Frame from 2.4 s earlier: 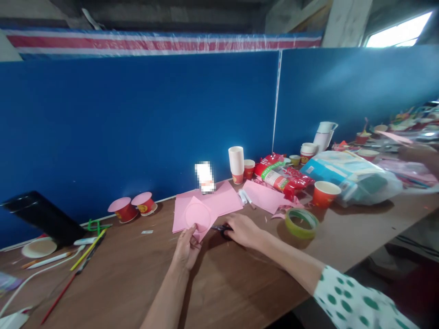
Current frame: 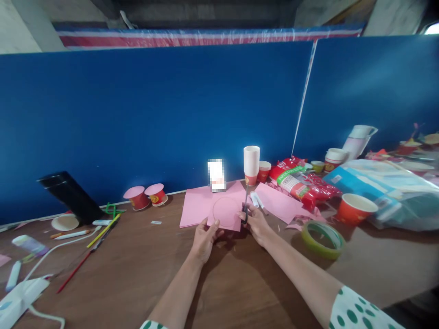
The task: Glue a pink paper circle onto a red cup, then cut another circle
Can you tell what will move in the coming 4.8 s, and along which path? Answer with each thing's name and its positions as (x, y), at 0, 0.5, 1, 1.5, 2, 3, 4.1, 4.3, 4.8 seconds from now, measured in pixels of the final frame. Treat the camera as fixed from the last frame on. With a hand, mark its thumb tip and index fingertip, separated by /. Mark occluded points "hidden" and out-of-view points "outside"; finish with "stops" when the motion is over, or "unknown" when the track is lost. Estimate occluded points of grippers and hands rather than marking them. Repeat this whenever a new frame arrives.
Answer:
pink paper with drawn circle: (225, 213) (221, 216) (213, 211) stops
black-handled scissors: (246, 205) (242, 207) (233, 214) (232, 217) stops
left hand: (219, 222)/(218, 219) (220, 222)/(218, 221) (213, 218)/(210, 218) (211, 218)/(209, 218) (212, 217)/(209, 218) (212, 218)/(211, 217) (213, 217)/(211, 217) stops
right hand: (239, 215)/(241, 205) (236, 215)/(238, 207) (231, 222)/(229, 219) (230, 226)/(229, 226) stops

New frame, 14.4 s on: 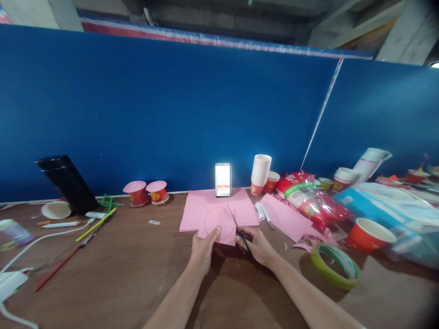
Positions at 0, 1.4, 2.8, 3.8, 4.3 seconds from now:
right hand: (235, 239)/(234, 237) (240, 232)/(248, 234) stops

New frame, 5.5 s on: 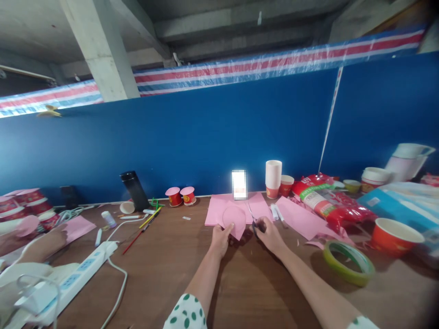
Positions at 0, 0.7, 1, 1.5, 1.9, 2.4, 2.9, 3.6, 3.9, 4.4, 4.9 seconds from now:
right hand: (253, 226)/(257, 226) (253, 226)/(256, 221) (252, 227)/(253, 217) (248, 225)/(247, 222) (248, 225)/(246, 223) (247, 226)/(245, 224) stops

